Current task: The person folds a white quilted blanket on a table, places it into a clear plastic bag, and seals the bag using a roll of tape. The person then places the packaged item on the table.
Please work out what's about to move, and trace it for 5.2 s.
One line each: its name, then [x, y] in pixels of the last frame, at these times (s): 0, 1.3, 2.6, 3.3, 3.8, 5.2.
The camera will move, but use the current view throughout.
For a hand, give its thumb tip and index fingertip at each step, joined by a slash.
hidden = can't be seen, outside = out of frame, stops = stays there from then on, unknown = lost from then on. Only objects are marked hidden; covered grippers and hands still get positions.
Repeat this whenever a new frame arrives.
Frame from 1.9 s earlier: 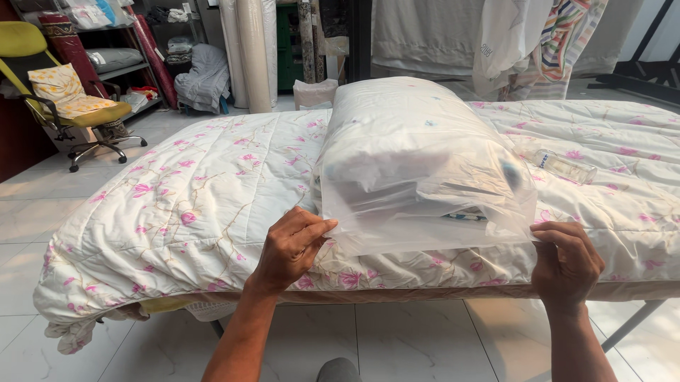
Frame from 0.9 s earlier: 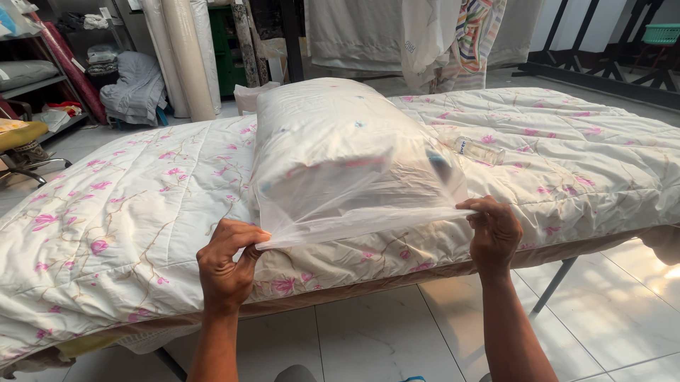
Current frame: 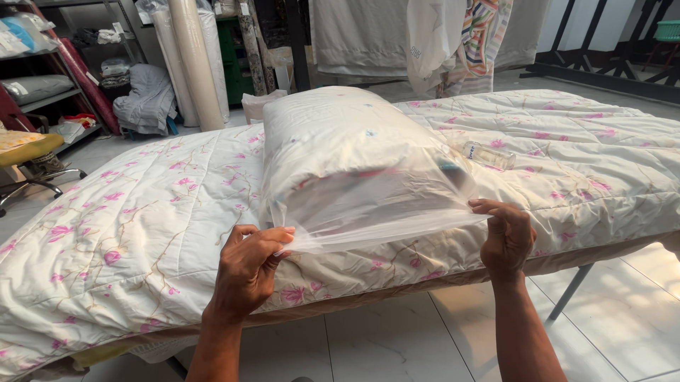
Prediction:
right hand: [493, 208]/[493, 209] [488, 214]/[492, 214] [478, 212]/[483, 208] [486, 208]/[479, 217] [486, 207]/[476, 218] [475, 214]/[475, 214]

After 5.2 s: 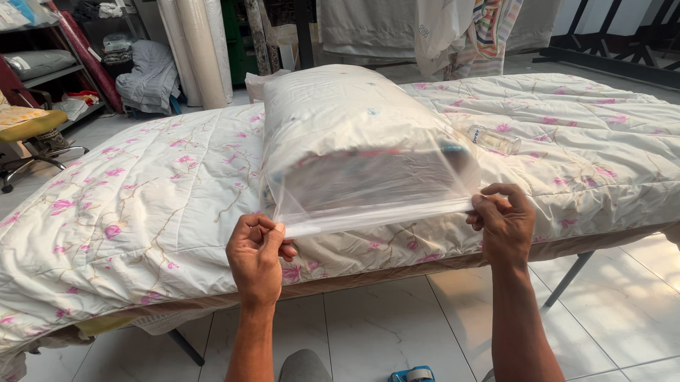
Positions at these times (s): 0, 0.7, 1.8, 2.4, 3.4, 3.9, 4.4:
left hand: [279, 224]/[279, 226] [294, 236]/[292, 218] [282, 206]/[283, 211] [283, 214]/[281, 214] [283, 207]/[277, 209] [291, 223]/[284, 205] [280, 220]/[287, 199]
right hand: [478, 198]/[478, 198] [470, 209]/[467, 193] [472, 184]/[468, 194] [474, 183]/[473, 190] [470, 182]/[477, 183] [462, 192]/[465, 180] [457, 190]/[462, 176]

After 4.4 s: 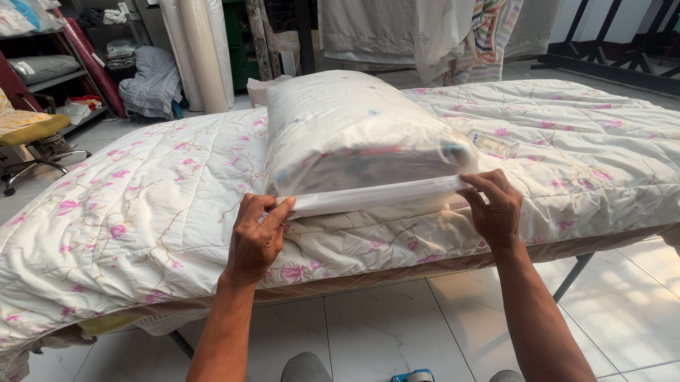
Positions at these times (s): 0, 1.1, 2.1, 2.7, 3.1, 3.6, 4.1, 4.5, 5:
left hand: [286, 218]/[293, 197] [290, 216]/[284, 204] [287, 229]/[284, 228] [289, 202]/[288, 202] [293, 215]/[294, 202] [287, 208]/[289, 197] [289, 199]/[286, 200] [280, 200]/[275, 202] [276, 214]/[280, 203]
right hand: [458, 189]/[463, 176] [467, 192]/[469, 182] [473, 197]/[476, 191] [477, 178]/[481, 171] [467, 192]/[464, 180] [456, 186]/[461, 179] [456, 182]/[461, 180] [457, 184]/[463, 187] [458, 190]/[463, 188]

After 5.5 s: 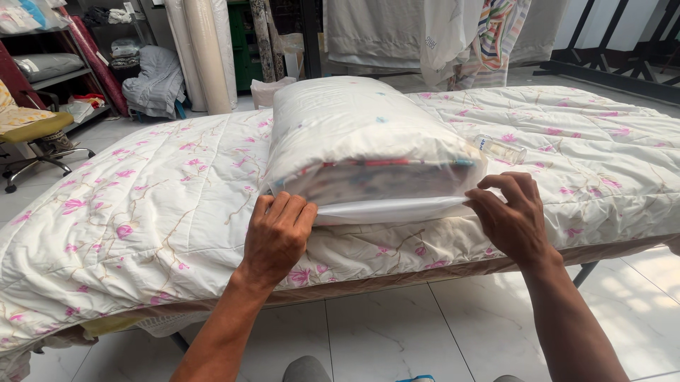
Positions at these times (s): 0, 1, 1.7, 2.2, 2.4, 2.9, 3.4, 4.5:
left hand: [302, 212]/[307, 213] [313, 215]/[302, 223] [312, 210]/[304, 216] [306, 215]/[304, 211] [304, 210]/[294, 210] [303, 214]/[287, 217] [295, 209]/[279, 208] [281, 199]/[275, 215]
right hand: [463, 203]/[468, 193] [448, 205]/[446, 202] [475, 200]/[476, 199] [477, 193]/[476, 196] [477, 192]/[477, 196] [477, 191]/[478, 195] [477, 187]/[478, 188] [477, 188]/[475, 186]

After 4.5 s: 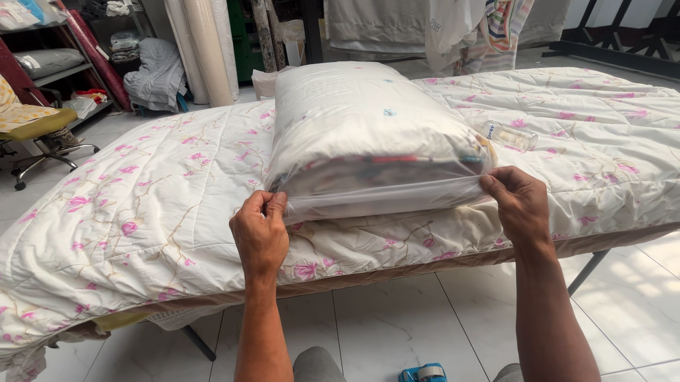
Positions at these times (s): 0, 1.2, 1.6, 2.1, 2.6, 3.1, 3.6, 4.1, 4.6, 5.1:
folded white blanket in clear plastic bag: [373, 134] [371, 136] [371, 133] [370, 130] [367, 129] [359, 122] [358, 123] [359, 120] [366, 131] [369, 132]
left hand: [284, 192]/[279, 208] [349, 192]/[347, 206] [353, 195]/[348, 211] [349, 191]/[346, 207] [358, 204]/[349, 209] [357, 214]/[348, 215] [354, 220]/[349, 222] [357, 218]/[349, 219] [361, 197]/[348, 202] [366, 201]/[353, 203]
right hand: [483, 178]/[482, 176] [480, 179]/[479, 177] [423, 202]/[425, 186] [424, 198]/[435, 194] [420, 206]/[435, 203] [415, 215]/[431, 210] [412, 220]/[428, 217] [411, 218]/[429, 214] [427, 197]/[447, 193] [471, 203]/[469, 191]

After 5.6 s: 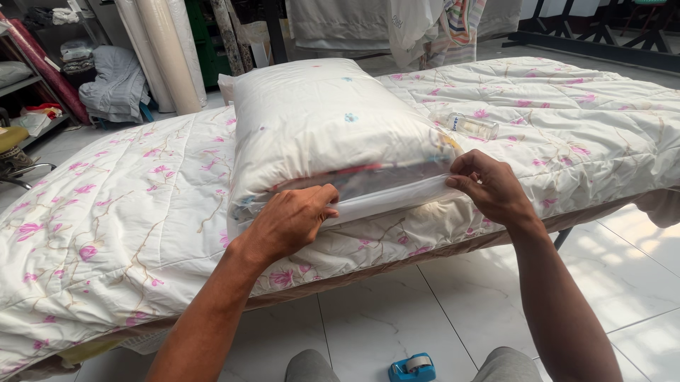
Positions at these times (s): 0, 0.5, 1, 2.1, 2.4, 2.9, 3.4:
left hand: [335, 211]/[331, 203] [301, 214]/[303, 215] [261, 234]/[254, 219] [255, 221]/[254, 225] [256, 222]/[239, 219] [401, 213]/[406, 172] [386, 182]/[379, 134]
right hand: [448, 182]/[454, 173] [447, 177]/[452, 172] [448, 177]/[452, 171] [450, 177]/[450, 173] [448, 174]/[453, 172] [450, 174]/[453, 171] [473, 174]/[479, 171]

